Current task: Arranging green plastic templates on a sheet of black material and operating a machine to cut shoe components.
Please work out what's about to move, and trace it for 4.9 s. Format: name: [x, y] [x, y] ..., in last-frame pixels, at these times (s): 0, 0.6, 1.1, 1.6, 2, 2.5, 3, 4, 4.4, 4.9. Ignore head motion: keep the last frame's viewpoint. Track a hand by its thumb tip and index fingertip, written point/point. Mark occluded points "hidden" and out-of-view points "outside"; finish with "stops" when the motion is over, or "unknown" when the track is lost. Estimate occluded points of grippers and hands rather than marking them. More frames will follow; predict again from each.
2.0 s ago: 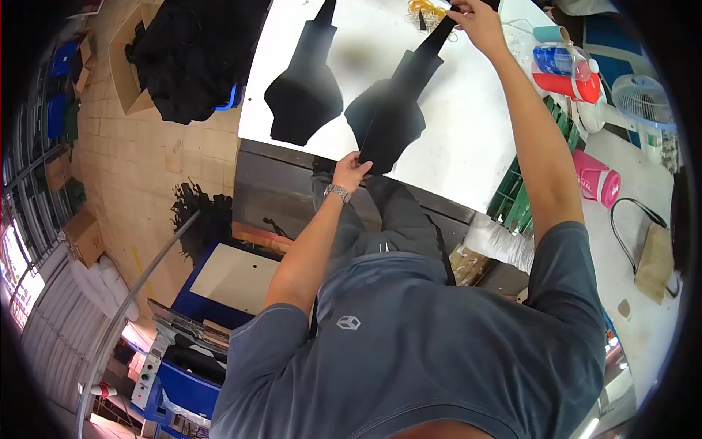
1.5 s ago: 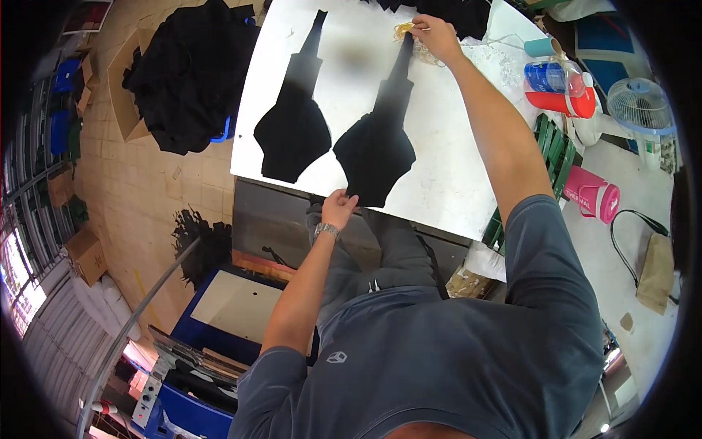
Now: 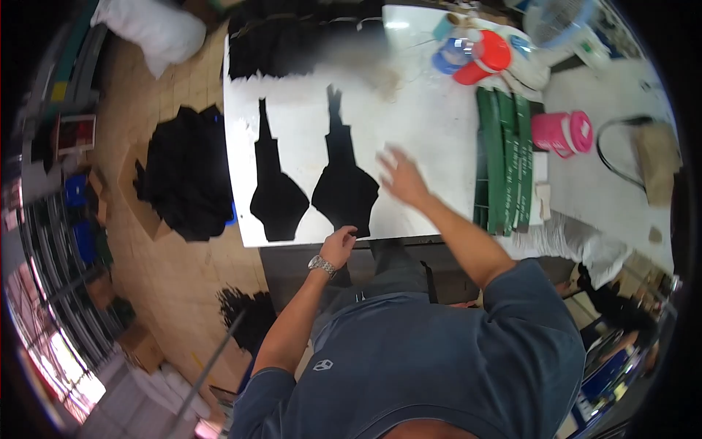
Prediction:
green cutting template: hidden hidden [408, 423] [393, 415] [393, 407] outside [476, 423] [459, 248] [431, 202] [436, 173]
green cutting template: hidden hidden outside [360, 428] outside outside outside [473, 253] [440, 201] [443, 174]
left hand: [354, 238]/[355, 228] [358, 254]/[371, 252] [378, 363]/[383, 366] [397, 404]/[393, 416] [396, 400]/[390, 412] [404, 434]/outside [469, 434]/[474, 425] [459, 245]/[461, 242] [372, 228]/[372, 228] [366, 258]/[370, 258]
right hand: [382, 179]/[378, 155] [429, 350]/[439, 348] [355, 430]/[356, 432] [364, 421]/[364, 420] [368, 438]/[366, 438] outside outside [471, 274]/[475, 256] [443, 207]/[441, 198] [447, 159]/[444, 157]

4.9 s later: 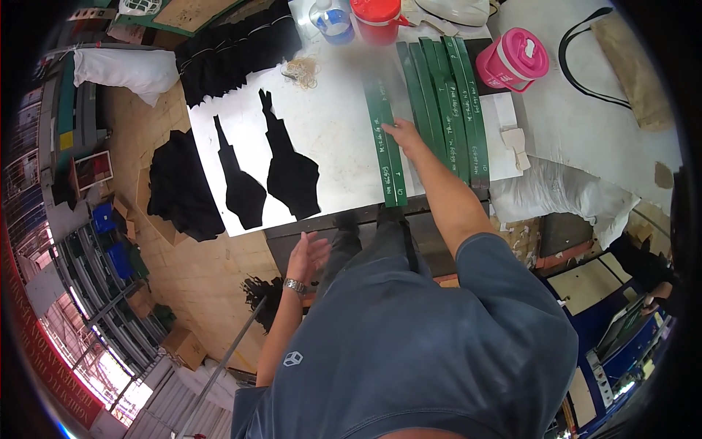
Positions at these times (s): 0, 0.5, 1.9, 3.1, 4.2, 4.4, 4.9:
green cutting template: hidden hidden [443, 152] [398, 407] [401, 438] [393, 438] [393, 438]
green cutting template: hidden hidden [435, 166] [394, 422] [394, 428] stops
left hand: [301, 232]/[316, 232] [349, 189]/[352, 185] [441, 131]/[443, 123] [409, 392]/[413, 388] [407, 393]/[406, 374] [416, 406]/[414, 393] [451, 411]/[454, 405]
right hand: [381, 125]/[380, 124] [404, 150]/[410, 141] [392, 331]/[395, 328] [340, 403]/[340, 399] [344, 404]/[346, 398] [332, 395]/[330, 391] [327, 382]/[320, 380]

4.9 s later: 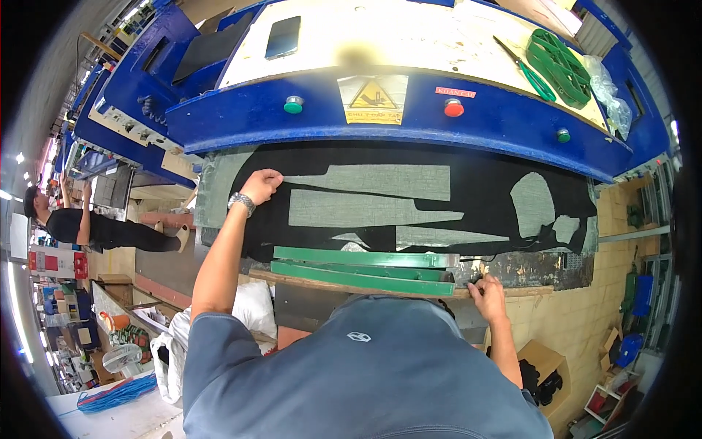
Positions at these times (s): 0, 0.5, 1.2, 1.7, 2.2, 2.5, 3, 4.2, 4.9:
large black material sheet: [417, 203] [417, 203] [417, 203] [417, 203] [417, 203] [417, 218] [415, 216] [437, 220] [442, 221]
left hand: [283, 177]/[282, 179] [266, 64]/[278, 35] [270, 49]/[277, 19] [282, 44]/[286, 19] [261, 57]/[261, 44] [264, 170]/[258, 167] [249, 183]/[235, 188] [218, 231]/[204, 241] [269, 226]/[262, 213]
right hand: [471, 286]/[477, 291] [473, 291]/[481, 299] [473, 290]/[480, 300] [473, 290]/[480, 300] [481, 285]/[484, 292] [521, 237]/[524, 238] [507, 220]/[516, 234] [489, 289]/[497, 299] [578, 273]/[582, 283]

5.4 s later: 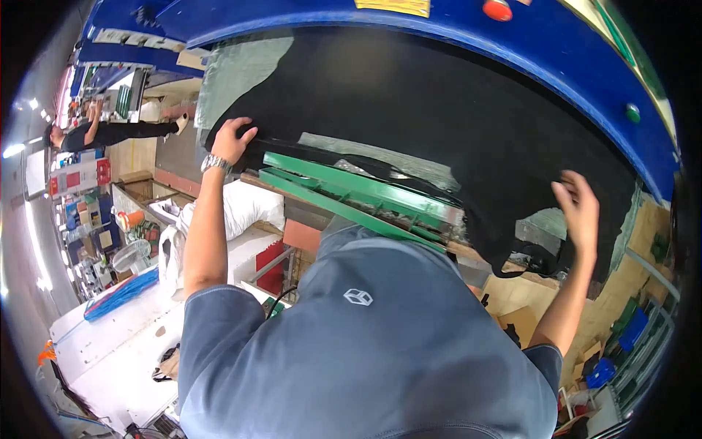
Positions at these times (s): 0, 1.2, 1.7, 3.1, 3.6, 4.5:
green cutting template: [362, 187] [335, 103] [357, 115] [327, 115] [336, 114] [315, 113]
green cutting template: [353, 211] [353, 211] [353, 211] [353, 211] [353, 211] [340, 186]
large black material sheet: [417, 126] [358, 107] [364, 107] [381, 118] stops
left hand: [255, 130]/[249, 119] [226, 142]/[228, 142] [221, 141]/[213, 142] [252, 121]/[246, 113] [251, 122]/[245, 111] [277, 159]/[278, 146]
right hand: [558, 191]/[565, 179] [401, 147]/[427, 142] [386, 142]/[398, 142] [415, 154]/[431, 124] [415, 156]/[429, 124] [383, 222]/[389, 206]

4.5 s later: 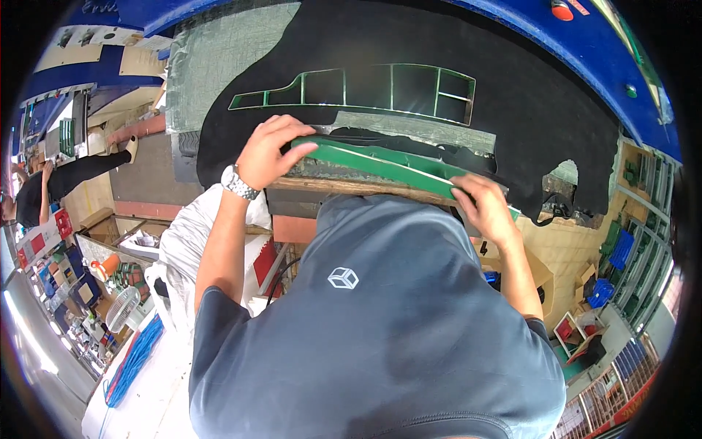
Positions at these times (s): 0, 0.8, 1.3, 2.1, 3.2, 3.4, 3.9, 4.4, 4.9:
green cutting template: [360, 89] [360, 89] [360, 89] [360, 89] [357, 96] [340, 64] [340, 70] [347, 79] [225, 90]
green cutting template: [395, 170] [391, 115] [369, 61] [415, 150] [429, 174] [429, 174] [429, 172] [449, 163] [366, 84]
left hand: [315, 150]/[314, 133] [310, 121]/[291, 75] [242, 85]/[241, 65] [321, 161]/[320, 140] [350, 122]/[356, 61] [313, 134]/[269, 49] [309, 139]/[276, 64] [310, 140]/[291, 62] [224, 157]/[175, 108]
right hand: [452, 200]/[453, 183] [491, 138]/[492, 116] [434, 41]/[436, 38] [495, 129]/[491, 124] [515, 138]/[515, 127] [525, 133]/[527, 118] [447, 204]/[445, 173] [490, 201]/[490, 152] [386, 109]/[374, 63]

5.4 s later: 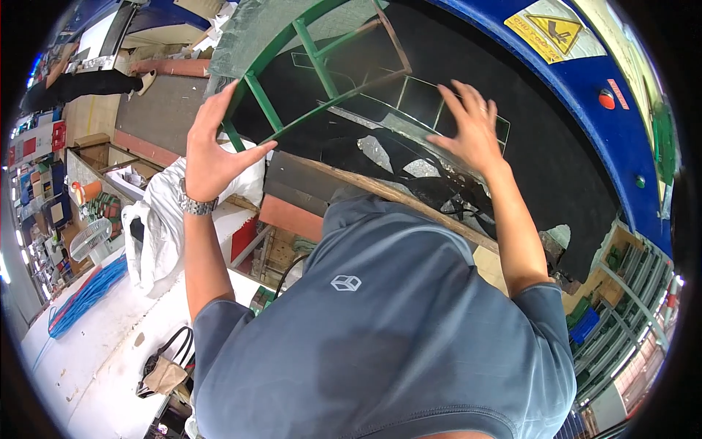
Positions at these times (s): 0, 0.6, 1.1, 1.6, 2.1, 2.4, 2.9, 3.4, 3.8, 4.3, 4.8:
green cutting template: [291, 82] [361, 81] [396, 97] [447, 69] [423, 51] [412, 55] [418, 58] [438, 65] [436, 63] [423, 23] hidden
green cutting template: [408, 101] [407, 99] [402, 100] [402, 100] [402, 100] [402, 100] [402, 102] [412, 103] [415, 99] [412, 50] hidden
large black material sheet: [439, 126] [439, 126] [439, 126] [439, 126] [439, 126] [439, 126] [439, 126] [439, 126] [439, 126] [439, 126] [457, 78]
sliding cutting board with wooden edge: [417, 137] [417, 137] [417, 137] [417, 137] [417, 137] [417, 137] [417, 137] [417, 137] [417, 137] [428, 103] [429, 80]
left hand: [268, 141]/[240, 82] [314, 132]/[310, 66] [339, 135]/[352, 61] [459, 100]/[485, 58] [317, 39]/[311, 29] [306, 54]/[301, 49] [294, 57]/[292, 50] [282, 51]/[287, 52] [286, 53]/[291, 49] [393, 158]/[396, 140] [412, 116]/[420, 103]
right hand: [440, 138]/[447, 87] [485, 157]/[498, 131] [503, 157]/[523, 129] [498, 121]/[514, 71] [483, 100]/[492, 60] [472, 98]/[479, 61] [518, 104]/[528, 91] [516, 122]/[517, 109] [516, 122]/[516, 108] [495, 86]/[502, 73] [461, 17]/[459, 26]

